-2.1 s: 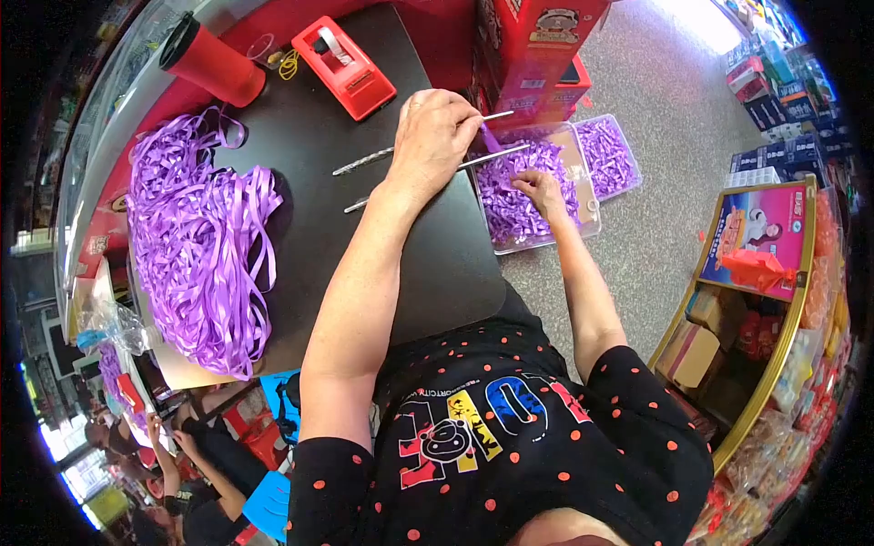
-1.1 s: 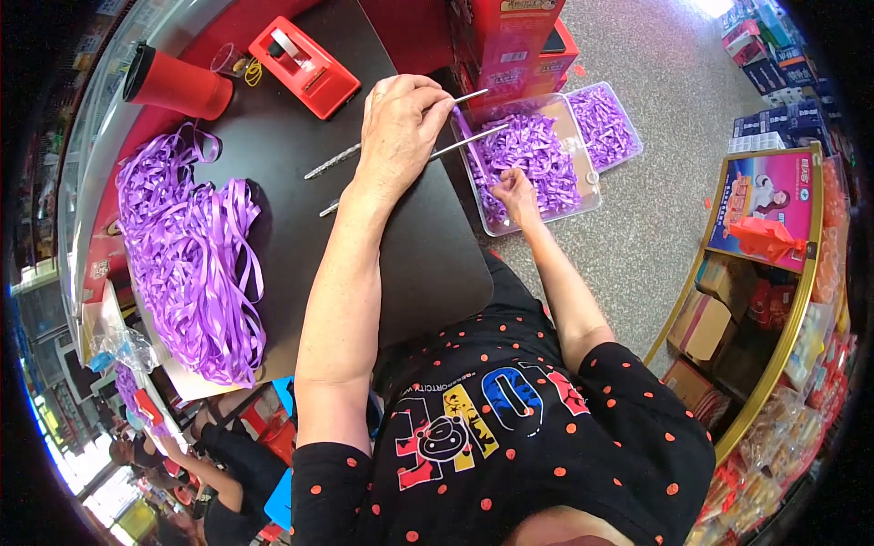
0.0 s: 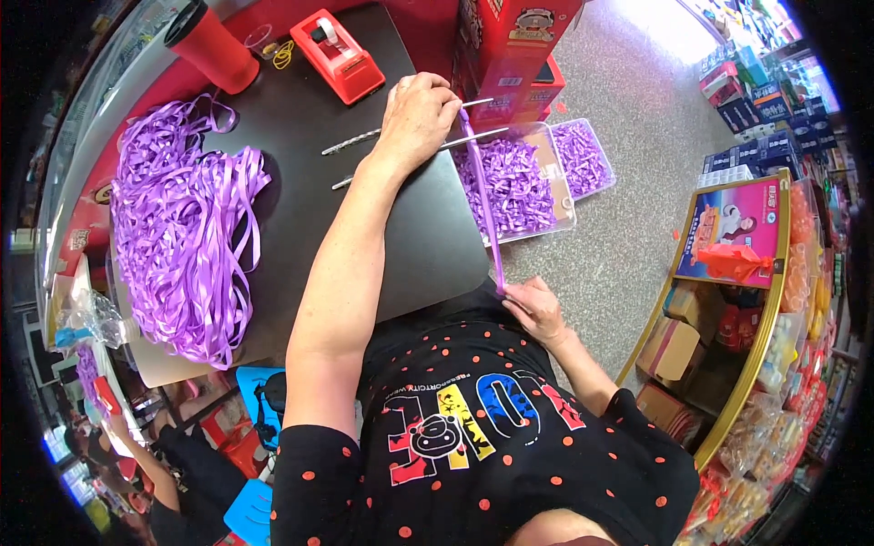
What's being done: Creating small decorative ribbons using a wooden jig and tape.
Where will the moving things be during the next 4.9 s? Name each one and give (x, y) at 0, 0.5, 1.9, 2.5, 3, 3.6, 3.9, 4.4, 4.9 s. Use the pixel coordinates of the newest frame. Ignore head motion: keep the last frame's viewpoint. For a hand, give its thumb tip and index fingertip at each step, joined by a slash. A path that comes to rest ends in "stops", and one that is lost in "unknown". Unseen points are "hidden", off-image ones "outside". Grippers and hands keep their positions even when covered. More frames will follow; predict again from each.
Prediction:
purple satin ribbon: (483, 198) (510, 215) (468, 131) (486, 169) (468, 122) (478, 124) (471, 123) stops
left hand: (457, 102)/(452, 100) (457, 100)/(455, 100) (442, 119)/(456, 103) (447, 115)/(458, 101) (446, 113)/(458, 95) (411, 83)/(420, 55) (407, 70)/(424, 50) (496, 159)/(511, 161) (459, 126)/(494, 123)
right hand: (506, 306)/(503, 292) (565, 334)/(564, 329) (473, 153)/(459, 155) (543, 247)/(533, 209) (559, 75)/(521, 36) (488, 86)/(471, 77) (503, 158)/(488, 144) (502, 124)/(497, 115) (505, 118)/(502, 118)

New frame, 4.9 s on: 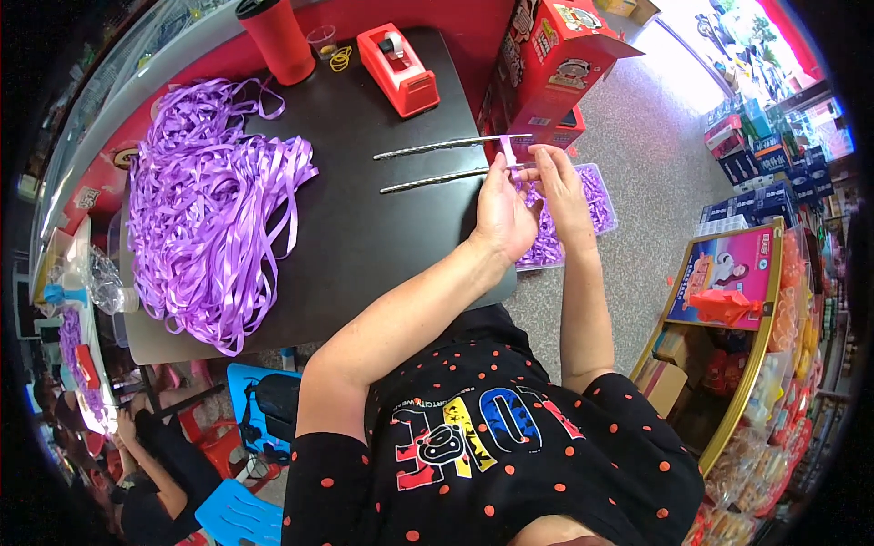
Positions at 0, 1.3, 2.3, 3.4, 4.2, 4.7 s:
purple satin ribbon: (508, 152) (521, 127) (515, 147) (510, 152) stops
small piece of clear tape: hidden hidden (430, 81) (488, 120) (534, 193) (535, 194)
left hand: (499, 155)/(529, 156) (522, 127)/(534, 125) (508, 156)/(532, 149) (508, 155)/(527, 159) (530, 175)/(525, 160) (532, 177)/(523, 159)
right hand: (540, 153)/(535, 153) (476, 18)/(467, 21) (436, 77)/(444, 89) (488, 105)/(491, 120) (540, 189)/(540, 190) (547, 189)/(539, 188)

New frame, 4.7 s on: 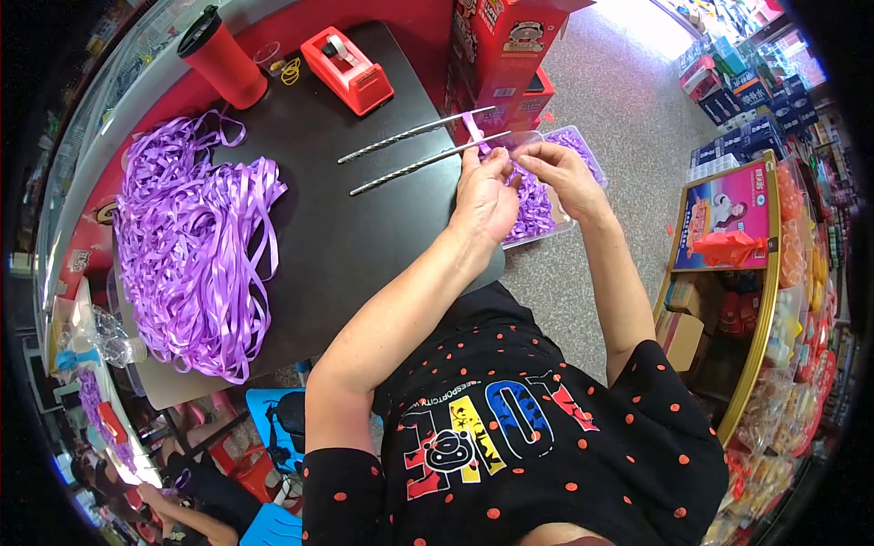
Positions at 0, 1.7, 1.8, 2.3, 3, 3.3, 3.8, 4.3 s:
small piece of clear tape: (511, 167) hidden hidden (485, 139) (486, 135) (487, 133) (486, 135) hidden
left hand: (504, 150)/(492, 133) (502, 154)/(493, 143) (502, 154)/(494, 143) (497, 157)/(492, 145) (477, 149)/(494, 146) (473, 149)/(490, 144) (477, 150)/(494, 144) (470, 150)/(489, 142)
right hand: (522, 159)/(515, 159) (474, 139)/(461, 138) (472, 140)/(459, 139) (478, 135)/(465, 135) (482, 131)/(483, 133) (482, 129)/(486, 129) (495, 118)/(489, 130) (470, 142)/(462, 143)

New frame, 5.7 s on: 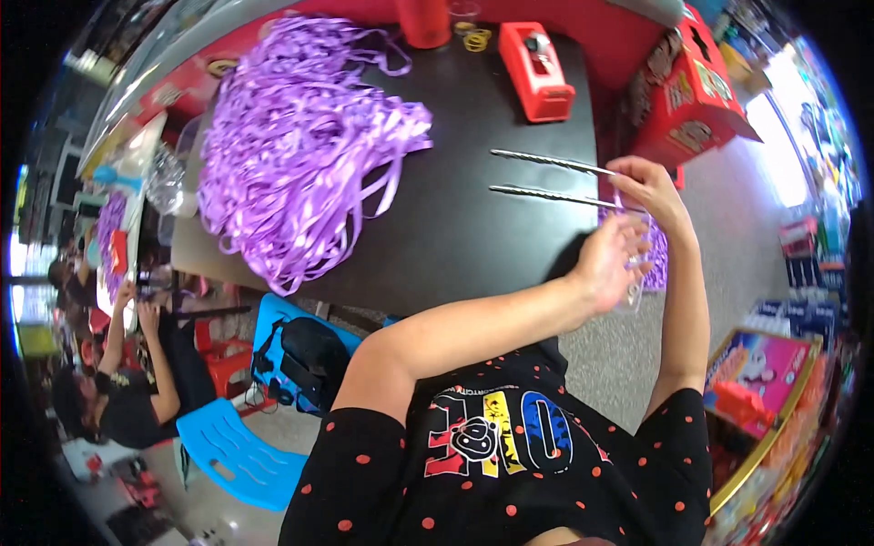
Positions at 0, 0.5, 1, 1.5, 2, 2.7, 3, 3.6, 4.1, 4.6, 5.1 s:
purple satin ribbon: (617, 195) (650, 207) (568, 200) (405, 199) (448, 245) (510, 347) (569, 375) (715, 228) (619, 179) (605, 192) (601, 194)
left hand: (620, 215)/(635, 220) outside (366, 169)/(346, 154) (461, 259)/(454, 256) (529, 341)/(532, 330) (504, 324)/(504, 303) (559, 348)/(558, 344) (725, 218)/(710, 214) (620, 139)/(616, 131) (613, 176)/(610, 171) (611, 174)/(607, 168)
right hand: (615, 176)/(611, 169) (652, 200)/(651, 203) (581, 319)/(581, 314) (643, 293)/(641, 283) (503, 280)/(505, 258) (529, 338)/(516, 331) (595, 352)/(576, 335) (721, 247)/(714, 240) (627, 188)/(619, 189) (612, 193)/(603, 195) (607, 185)/(604, 168)

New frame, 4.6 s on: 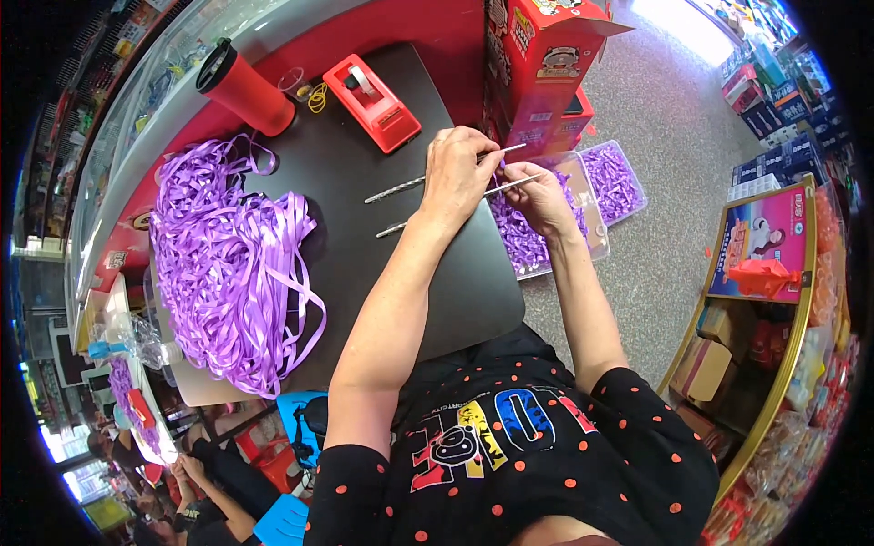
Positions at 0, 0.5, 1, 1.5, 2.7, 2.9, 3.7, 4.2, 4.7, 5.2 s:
purple satin ribbon: (500, 172) (497, 176) (493, 187) (498, 186) (500, 196) (502, 193) (502, 196) (490, 187) (505, 185) (506, 196)
left hand: (497, 154)/(493, 150) (494, 153)/(489, 149) (489, 157)/(486, 155) (477, 160)/(473, 155) (469, 158)/(466, 154) (467, 157)/(466, 154) (468, 159)/(466, 157) (467, 160)/(464, 157) (468, 160)/(464, 156) (478, 162)/(473, 158)
right hand: (510, 168)/(503, 173) (501, 162)/(492, 147) (578, 118)/(577, 110) (559, 77)/(571, 89) (569, 76)/(566, 90) stops

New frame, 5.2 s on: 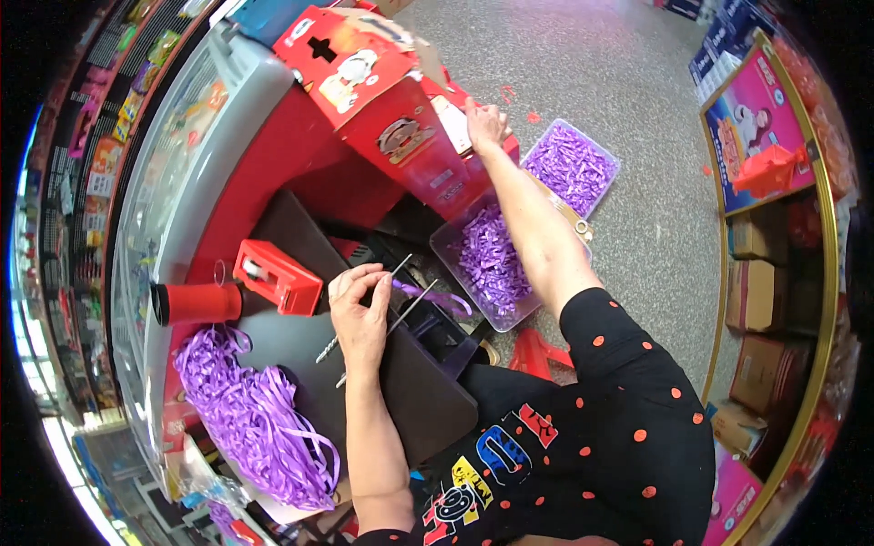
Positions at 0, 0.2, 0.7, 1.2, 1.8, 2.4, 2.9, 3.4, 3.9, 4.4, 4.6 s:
purple satin ribbon: (430, 296) (422, 294) (410, 289) (423, 269) (460, 278) (459, 291) (478, 336) (483, 340) (414, 315) (377, 226) (403, 233)
left hand: (388, 281)/(383, 277) (393, 276)/(389, 273) (391, 273)/(386, 267) (396, 268)/(395, 259) (397, 263)/(397, 257) (395, 266)/(393, 258) (394, 262)/(394, 255) (395, 263)/(396, 256) (397, 263)/(399, 256) (398, 274)/(398, 262) (390, 278)/(389, 265)
right hand: (465, 99)/(479, 109) (475, 95)/(490, 106) (431, 238)/(422, 230) (433, 268)/(431, 260) (499, 305)/(502, 300) (517, 329)/(516, 321) (551, 402)/(551, 399) (569, 417)/(562, 398) (407, 485)/(334, 330) (324, 133)/(322, 137) (360, 154)/(357, 160)

